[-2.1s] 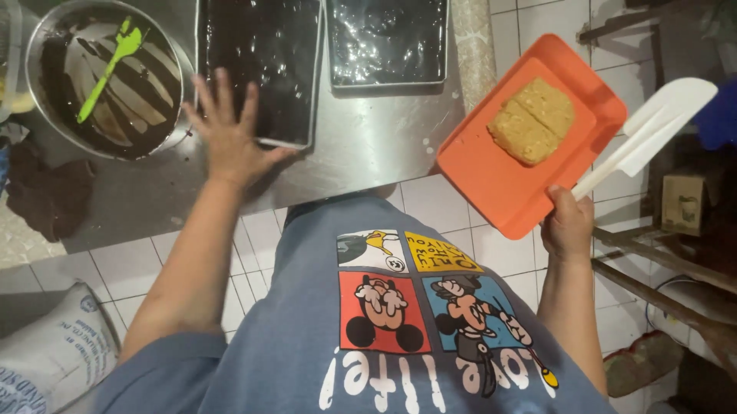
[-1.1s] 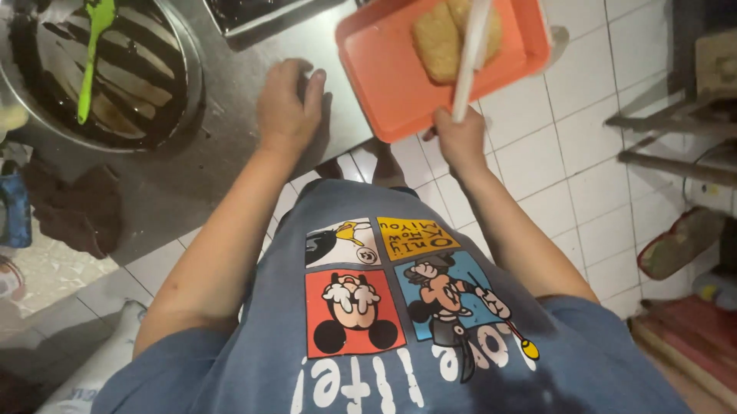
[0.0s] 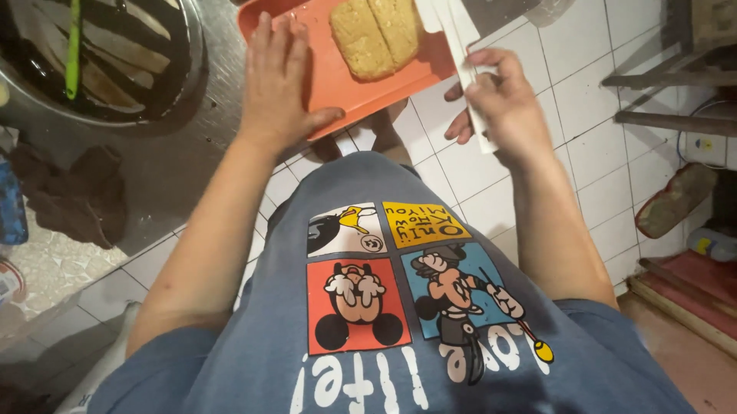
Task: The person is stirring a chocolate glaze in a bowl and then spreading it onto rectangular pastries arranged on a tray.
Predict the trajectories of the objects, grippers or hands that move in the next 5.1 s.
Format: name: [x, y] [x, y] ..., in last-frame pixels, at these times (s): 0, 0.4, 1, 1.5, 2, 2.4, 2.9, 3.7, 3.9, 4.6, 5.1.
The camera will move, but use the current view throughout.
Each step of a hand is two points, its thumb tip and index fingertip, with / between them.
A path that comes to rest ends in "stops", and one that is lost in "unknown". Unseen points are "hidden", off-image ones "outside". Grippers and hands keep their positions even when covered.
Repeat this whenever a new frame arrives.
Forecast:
orange plastic tray with dough: [351, 58] [350, 52] [351, 49] [365, 52] [354, 58] [352, 59] [354, 55] [366, 58] stops
white plastic spatulas: [461, 58] [482, 68] [440, 70] [451, 66] [437, 85] [443, 106] [446, 113] [406, 86] [420, 77] [421, 110] [437, 95]
left hand: [345, 115]/[307, 28] [366, 139]/[327, 38] [363, 139]/[325, 39] [374, 133]/[338, 38] [367, 130]/[324, 39] [365, 129]/[322, 41] [361, 131]/[331, 48] [377, 134]/[363, 53] [376, 135]/[361, 56] [374, 134]/[353, 56] [374, 132]/[355, 53]
right hand: [478, 86]/[475, 59] [465, 98]/[478, 78] [444, 88]/[436, 65] [448, 77]/[443, 64] [441, 97]/[434, 84] [453, 112]/[441, 100] [452, 118]/[436, 110] [405, 89]/[398, 76] [416, 83]/[408, 66] [418, 110]/[410, 103] [429, 92]/[419, 77]

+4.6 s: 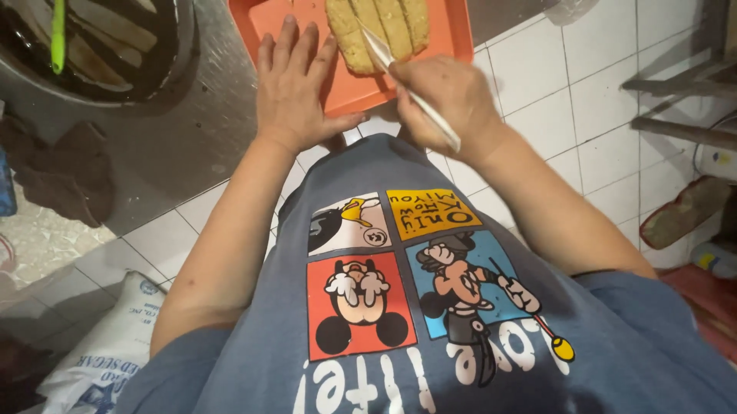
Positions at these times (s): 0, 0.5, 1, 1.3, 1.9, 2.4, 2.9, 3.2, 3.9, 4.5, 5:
white plastic spatulas: [405, 87] [418, 68] [373, 66] [383, 80] [396, 95] [439, 50] [413, 49] [420, 44] [416, 79] [446, 32] [450, 57]
right hand: [401, 88]/[393, 81] [408, 67]/[397, 50] [373, 62]/[363, 52] [381, 78]/[369, 71] [391, 95]/[379, 87] [432, 48]/[418, 32] [406, 45]/[395, 33] [407, 45]/[400, 30] [415, 78]/[399, 69] [443, 28]/[429, 14] unknown

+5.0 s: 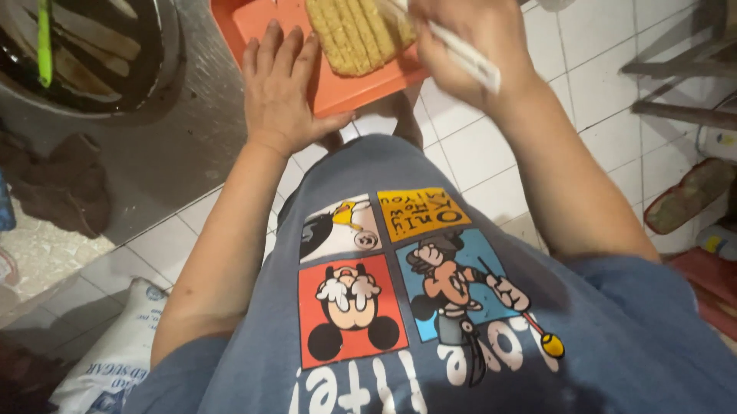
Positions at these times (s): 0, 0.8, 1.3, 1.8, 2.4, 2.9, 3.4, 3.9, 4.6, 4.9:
orange plastic tray with dough: [334, 43] [338, 40] [337, 40] [337, 40] [336, 39] [344, 46] [317, 31] [300, 50] [338, 45] [341, 56]
white plastic spatulas: [442, 57] [449, 92] [452, 55] [456, 18] [455, 63] [487, 64] [465, 52] [463, 50] [431, 37] [431, 46]
left hand: [359, 116]/[318, 36] [358, 117]/[316, 38] [357, 116]/[314, 36] [357, 116]/[313, 37] [356, 116]/[314, 36] [266, 1]/outside outside [209, 79]/[207, 78] [277, 66]/[274, 64] [283, 78]/[281, 73]

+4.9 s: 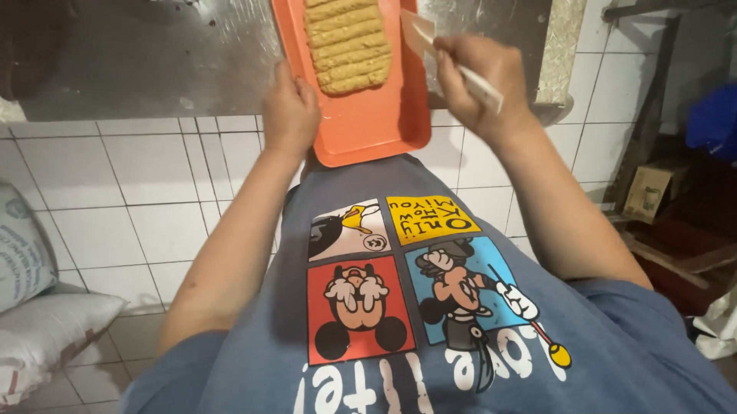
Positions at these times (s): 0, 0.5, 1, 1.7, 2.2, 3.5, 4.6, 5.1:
orange plastic tray with dough: [355, 64] [355, 70] [363, 68] [372, 62] [370, 61] [377, 66] [350, 56] [359, 55]
white plastic spatulas: [447, 60] [431, 93] [439, 62] [371, 58] [406, 52] [392, 71] [385, 102] [350, 48]
left hand: [297, 82]/[295, 77] [304, 87]/[298, 75] [310, 87]/[301, 70] [320, 76]/[315, 61] [317, 77]/[313, 64] [320, 59]/[313, 57] [279, 48]/[274, 39] [294, 50]/[282, 31]
right hand: [445, 54]/[432, 52] [418, 90]/[414, 80] [427, 52]/[422, 51] [364, 58]/[350, 43] [396, 37]/[387, 23] [390, 66]/[386, 63] [384, 107]/[380, 105] [333, 28]/[333, 35]

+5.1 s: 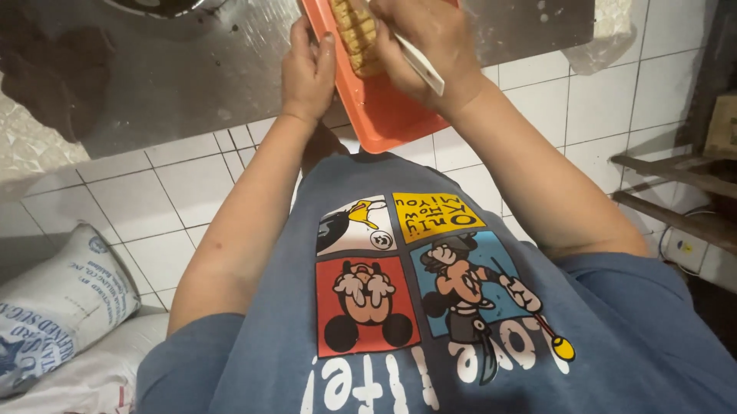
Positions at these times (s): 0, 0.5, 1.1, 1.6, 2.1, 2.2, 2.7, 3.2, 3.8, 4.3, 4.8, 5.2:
white plastic spatulas: [397, 40] [396, 62] [407, 77] [411, 122] [414, 49] [401, 53] [400, 64] [426, 72] [429, 120] [453, 24] [441, 23] [442, 45]
right hand: [384, 18]/[383, 24] [388, 55]/[381, 45] [404, 69]/[395, 67] [412, 121]/[404, 122] [403, 27]/[391, 28] [389, 38]/[393, 39] [399, 59]/[394, 53] [423, 69]/[414, 64] [429, 125]/[421, 120] [437, 6]/[442, 22] [424, 7]/[436, 21] [433, 35]/[426, 36]

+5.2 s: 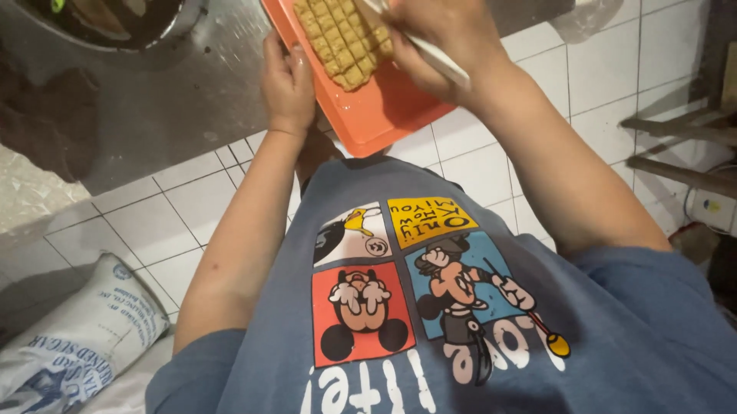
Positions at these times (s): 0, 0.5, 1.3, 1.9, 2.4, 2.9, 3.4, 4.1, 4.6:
orange plastic tray with dough: [359, 58] [366, 57] [367, 54] [367, 56] [368, 57] [362, 56] [395, 29] [420, 17] [465, 37]
white plastic spatulas: [409, 37] [415, 70] [431, 16] [421, 45] [436, 51] [446, 101] [624, 35] [529, 61] [574, 108]
chocolate-coated metal bowl with green spatula: [109, 12] [109, 12] [109, 12] [109, 12] [109, 12] [109, 12] [109, 12] outside outside
left hand: [296, 47]/[291, 28] [304, 49]/[295, 27] [304, 47]/[295, 25] [301, 49]/[294, 28] [303, 49]/[299, 29] [297, 49]/[290, 28] [337, 55]/[334, 63] [79, 43]/[88, 49] outside
right hand: [397, 28]/[391, 31] [417, 71]/[406, 64] outside/[406, 2] [415, 36]/[411, 32] [430, 50]/[416, 40] [444, 95]/[432, 96] [658, 43]/outside [508, 70]/[505, 83] [563, 67]/[556, 87]

